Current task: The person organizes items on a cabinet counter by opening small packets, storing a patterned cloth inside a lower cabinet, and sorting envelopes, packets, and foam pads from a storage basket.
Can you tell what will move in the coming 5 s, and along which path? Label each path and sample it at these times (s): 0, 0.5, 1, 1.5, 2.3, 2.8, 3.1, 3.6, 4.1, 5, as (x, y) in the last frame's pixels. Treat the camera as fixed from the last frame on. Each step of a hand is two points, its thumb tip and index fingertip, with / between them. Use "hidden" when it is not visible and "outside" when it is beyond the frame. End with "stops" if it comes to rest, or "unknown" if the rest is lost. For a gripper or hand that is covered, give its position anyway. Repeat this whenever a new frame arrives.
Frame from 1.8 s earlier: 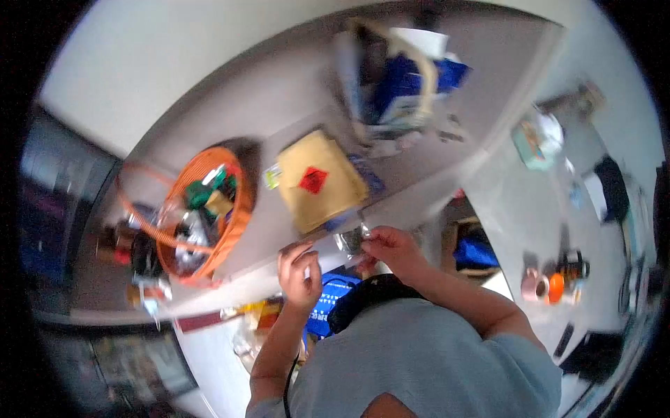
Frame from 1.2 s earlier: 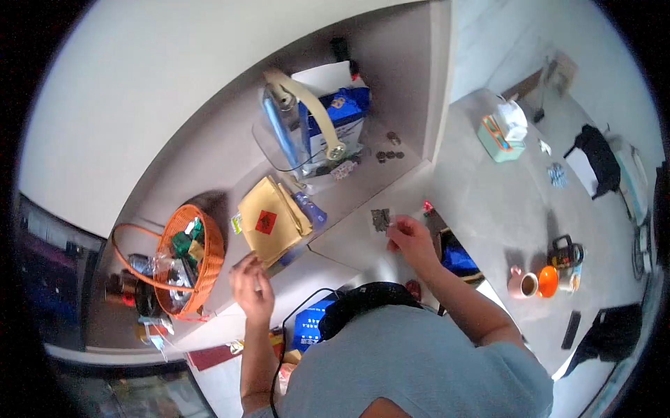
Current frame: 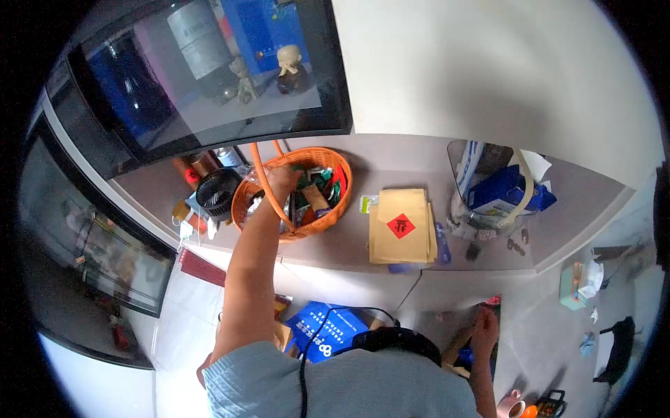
green and white packet: (301, 178) (296, 157) (288, 158) (278, 160) (408, 295) (400, 291) (414, 304) (419, 299) (510, 344) (518, 369)
left hand: (302, 174)/(288, 164) (296, 161)/(287, 156) (301, 173)/(294, 166) (272, 162)/(267, 154) (400, 312)/(410, 299) (378, 281)/(383, 267) (415, 323)/(419, 275) (395, 294)/(398, 292) (420, 296)/(424, 294) (273, 232)/(274, 228)
right hand: (480, 317)/(481, 310) (467, 320)/(467, 314) (453, 320)/(451, 313) (449, 319)/(448, 311) (418, 295)/(403, 293) (420, 296)/(409, 292) (416, 298)/(407, 286) (420, 306)/(419, 291) (510, 346)/(510, 346) (494, 361)/(497, 361)

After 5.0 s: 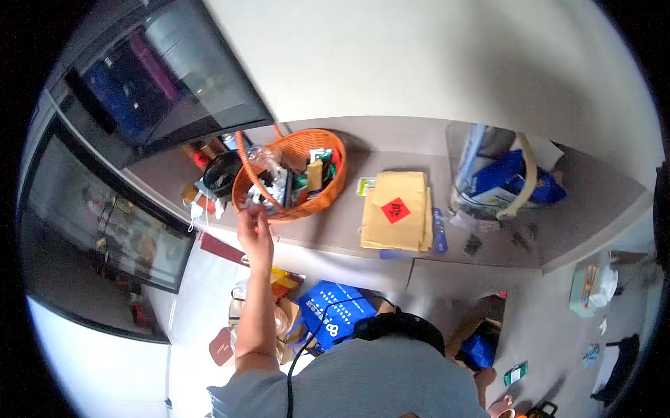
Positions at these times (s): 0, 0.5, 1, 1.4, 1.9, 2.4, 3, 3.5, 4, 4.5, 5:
clear plastic bag with white foam pads: (266, 160) (266, 160) (254, 161) (267, 158) (261, 168) (223, 155) (258, 308) (314, 339) (295, 319) (259, 340) (252, 342)
left hand: (260, 214)/(261, 211) (268, 207)/(265, 176) (255, 182)/(253, 175) (272, 163)/(277, 159) (241, 153)/(246, 146) (194, 151)/(198, 148) (237, 299)/(244, 291) (293, 343)/(296, 337) (263, 347)/(253, 322) (244, 350)/(251, 345) (236, 348)/(247, 346)
right hand: (491, 361)/(494, 362) (469, 348)/(471, 343) (453, 349)/(456, 345) (450, 346)/(445, 350) (450, 343)/(451, 340) (448, 335)/(451, 332) (363, 300)/(361, 286) (331, 334)/(322, 324) (320, 317)/(308, 307) (278, 342)/(266, 328) (266, 346)/(258, 331)

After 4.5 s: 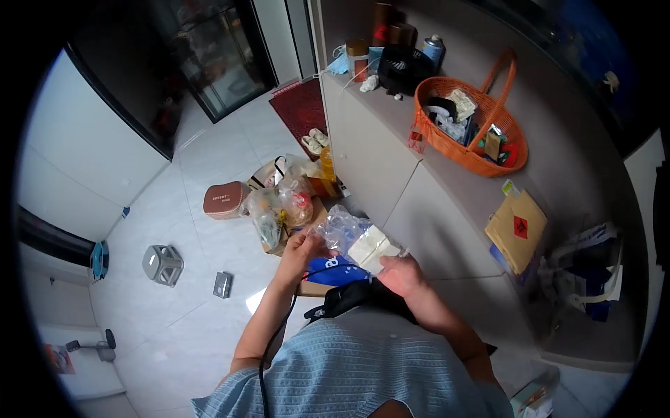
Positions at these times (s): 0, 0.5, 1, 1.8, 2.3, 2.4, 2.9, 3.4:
clear plastic bag with white foam pads: (357, 240) (345, 236) (337, 229) (332, 232) (314, 237) (304, 240) (217, 272) (159, 293)
left hand: (317, 235)/(326, 234) (306, 226)/(317, 232) (304, 228)/(316, 219) (303, 244)/(296, 222) (259, 253)/(255, 238) (267, 260)/(269, 246) (214, 282)/(211, 276) (163, 291)/(164, 290)
right hand: (385, 259)/(371, 232) (364, 252)/(356, 228) (353, 246)/(351, 224) (361, 245)/(357, 231) (351, 235)/(343, 225) (339, 238)/(332, 229) (226, 264)/(224, 253) (158, 279)/(158, 272)

